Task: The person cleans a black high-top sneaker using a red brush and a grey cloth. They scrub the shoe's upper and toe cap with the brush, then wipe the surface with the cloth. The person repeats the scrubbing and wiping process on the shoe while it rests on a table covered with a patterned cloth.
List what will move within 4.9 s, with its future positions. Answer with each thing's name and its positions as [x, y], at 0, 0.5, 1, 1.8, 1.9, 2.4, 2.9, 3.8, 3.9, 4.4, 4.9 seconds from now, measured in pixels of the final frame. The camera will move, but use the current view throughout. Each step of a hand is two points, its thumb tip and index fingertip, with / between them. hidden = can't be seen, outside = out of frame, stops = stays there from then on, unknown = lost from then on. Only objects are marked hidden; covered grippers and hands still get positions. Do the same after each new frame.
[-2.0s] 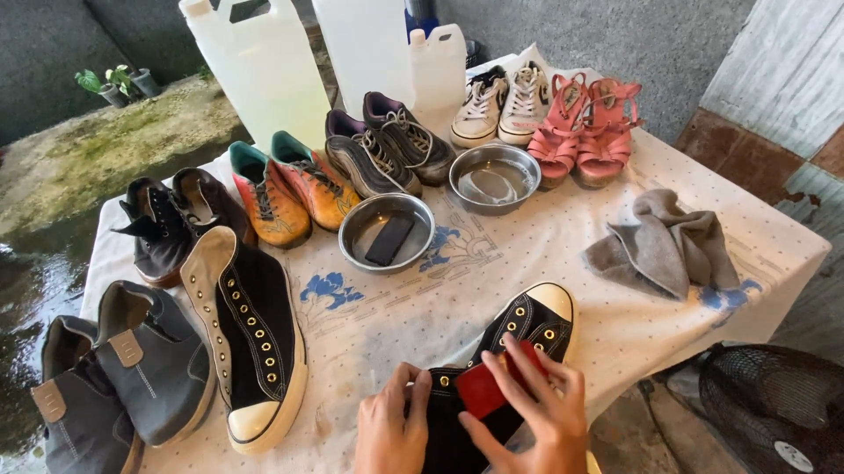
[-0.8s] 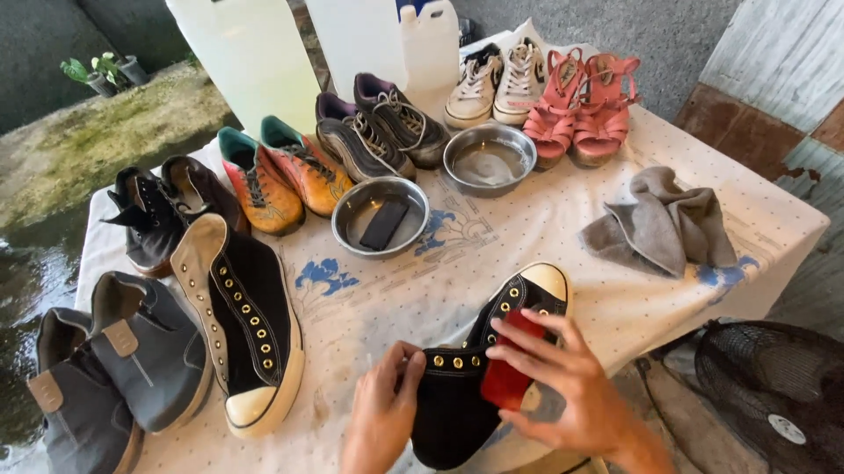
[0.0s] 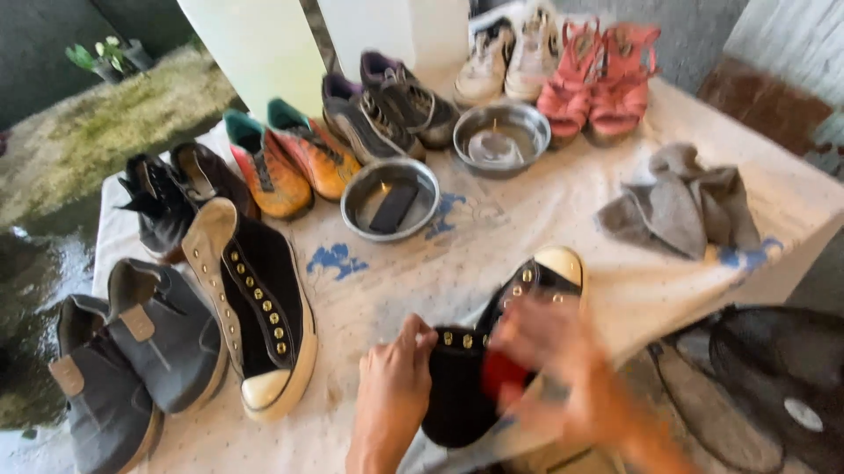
black high-top sneaker: [477, 353] [478, 355] [488, 337] [484, 331] [484, 331] [481, 346] [484, 350] [471, 335] [471, 336] [462, 344] [454, 343]
red brush with black bristles: [506, 363] [515, 336] [481, 409] [475, 361] [479, 361] [503, 352] [641, 291] [600, 306] [599, 299] [547, 283] [490, 134]
left hand: [426, 337]/[423, 347] [427, 336]/[428, 347] [424, 331]/[424, 343] [430, 337]/[428, 350] [429, 337]/[427, 352] [429, 337]/[427, 352] [414, 317]/[416, 332] [400, 290]/[403, 301] [400, 292]/[405, 302] [401, 296]/[409, 308] [397, 299]/[406, 312]
right hand: [497, 407]/[491, 341] [503, 406]/[494, 340] [476, 447]/[477, 395] [469, 382]/[484, 327] [467, 379]/[483, 330] [491, 368]/[505, 320] [639, 323]/[659, 264] [629, 350]/[620, 281] [634, 340]/[622, 269] [590, 318]/[581, 247] [493, 146]/[506, 114]

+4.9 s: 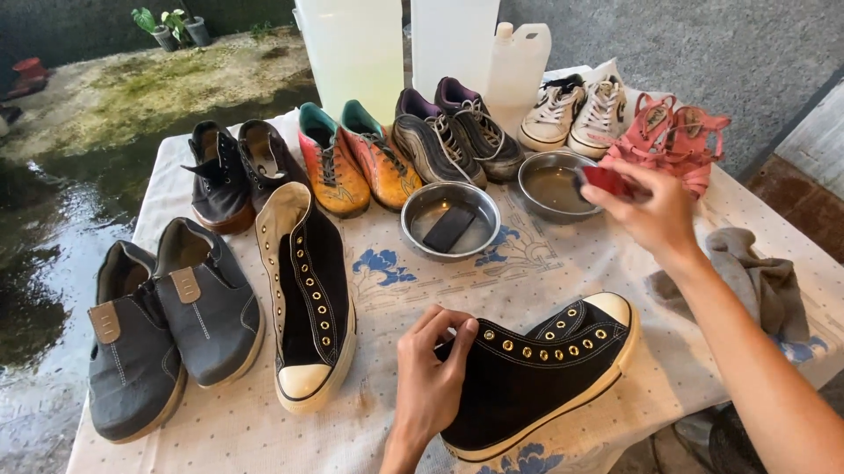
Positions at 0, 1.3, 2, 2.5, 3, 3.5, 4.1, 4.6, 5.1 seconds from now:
red brush with black bristles: [604, 182] [635, 285] stops
grey cloth: [749, 283] [749, 283] [724, 332] [700, 377] [655, 365] [599, 389] [557, 420] [600, 426] [615, 350]
left hand: [475, 320]/[479, 335] [478, 320]/[480, 333] [473, 316]/[477, 329] [475, 320]/[479, 333] [476, 319]/[481, 329] [473, 319]/[478, 329] [457, 315]/[463, 325] [462, 314]/[468, 324] [471, 319]/[477, 331]
right hand: [588, 192]/[601, 164] [658, 306]/[673, 279] unknown

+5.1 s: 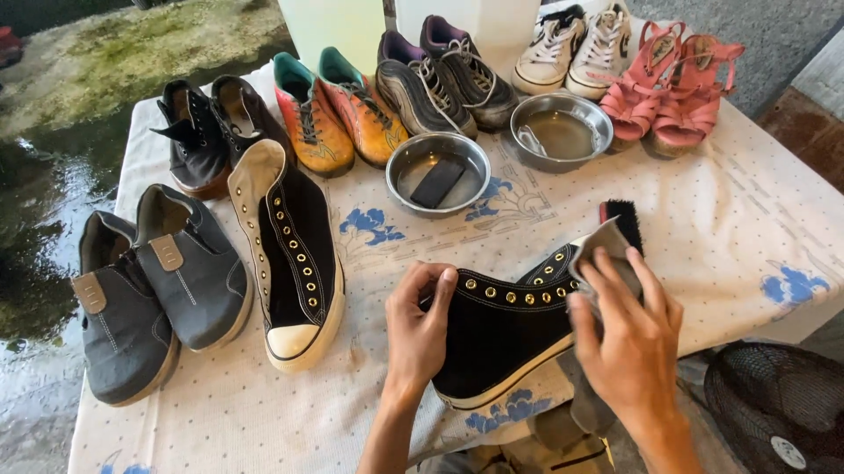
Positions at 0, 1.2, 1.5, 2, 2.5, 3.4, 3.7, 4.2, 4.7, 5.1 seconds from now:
black high-top sneaker: [508, 324] [508, 323] [512, 326] [483, 320] [508, 324] [510, 316] [507, 314] [514, 318] [518, 322] [523, 317]
grey cloth: [600, 296] [575, 379] [588, 353] [556, 315] [586, 342] [596, 365] [540, 353] [596, 385] [553, 368] [541, 418]
right hand: [574, 299]/[581, 266] [612, 348]/[602, 354] [607, 306]/[607, 270] [497, 328]/[498, 296] [616, 288]/[604, 291] [637, 319]/[644, 280] [537, 348]/[532, 311] [649, 351]/[623, 322] [548, 340]/[552, 296] [578, 410]/[544, 384]

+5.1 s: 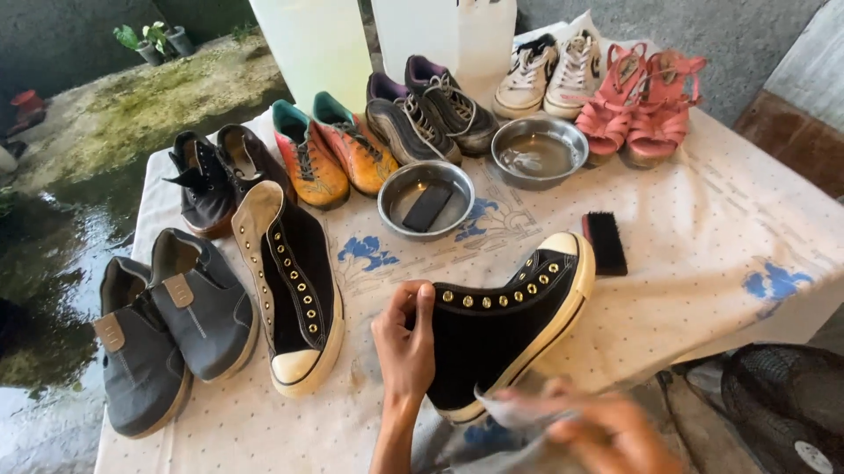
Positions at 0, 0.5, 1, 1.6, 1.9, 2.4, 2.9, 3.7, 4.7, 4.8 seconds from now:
grey cloth: [521, 424] [591, 348] [510, 374] [579, 346] [512, 334] [599, 363] [524, 340] [547, 355] [569, 384] [546, 375]
right hand: [556, 415]/[528, 393] [576, 291]/[565, 252] [520, 399]/[491, 373] [557, 302]/[542, 282] [503, 359]/[488, 319] [621, 287]/[603, 252] [511, 375]/[503, 323] [548, 344]/[530, 308] [600, 348]/[588, 308] [552, 354]/[542, 314]

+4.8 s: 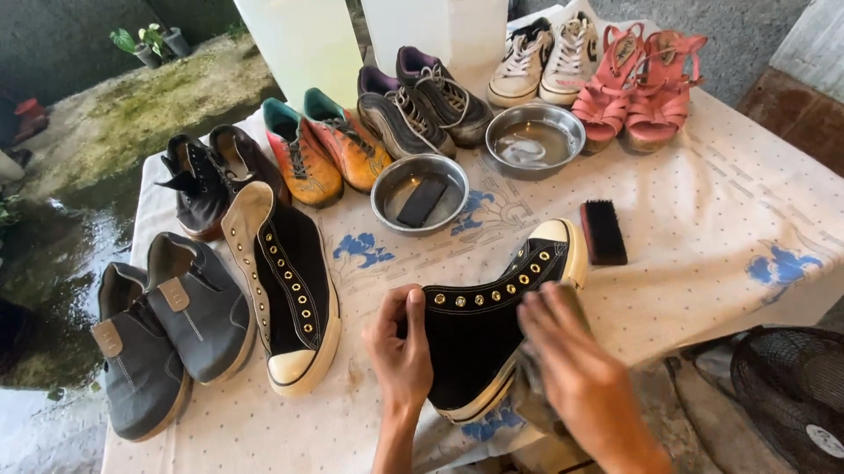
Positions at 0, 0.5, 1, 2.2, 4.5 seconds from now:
grey cloth: [538, 369] [495, 439] [560, 400] [502, 391] [718, 249]
left hand: [416, 293]/[429, 301] [412, 290]/[425, 296] [415, 291]/[429, 300] [414, 291]/[427, 298] [423, 269]/[434, 285]
right hand: [545, 347]/[532, 307] [517, 446]/[481, 416] [549, 368]/[553, 350] [508, 398]/[483, 366] [793, 143]/[784, 109]

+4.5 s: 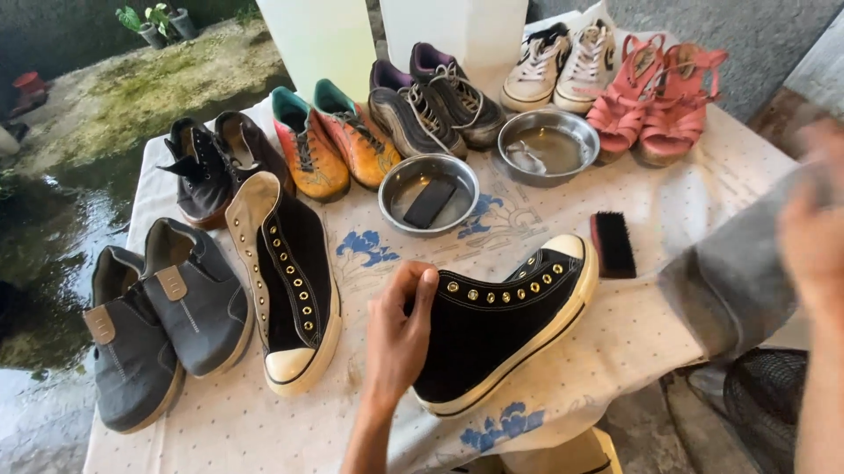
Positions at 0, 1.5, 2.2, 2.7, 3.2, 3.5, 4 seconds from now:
black high-top sneaker: [498, 324] [479, 323] stops
red brush with black bristles: [613, 245] [553, 126] [538, 135] [545, 126] [544, 79] [544, 65] outside
grey cloth: [738, 270] [681, 217] stops
left hand: [433, 273]/[442, 289] [422, 265]/[425, 288] [418, 265]/[422, 289] [419, 265]/[421, 290] [418, 264]/[418, 289] [417, 263]/[418, 289] [420, 265]/[423, 284]
right hand: [814, 166]/[806, 132] [532, 129]/[557, 117] [524, 136]/[562, 132] [528, 117]/[566, 122] [536, 86]/[556, 56] [543, 75]/[558, 38] outside

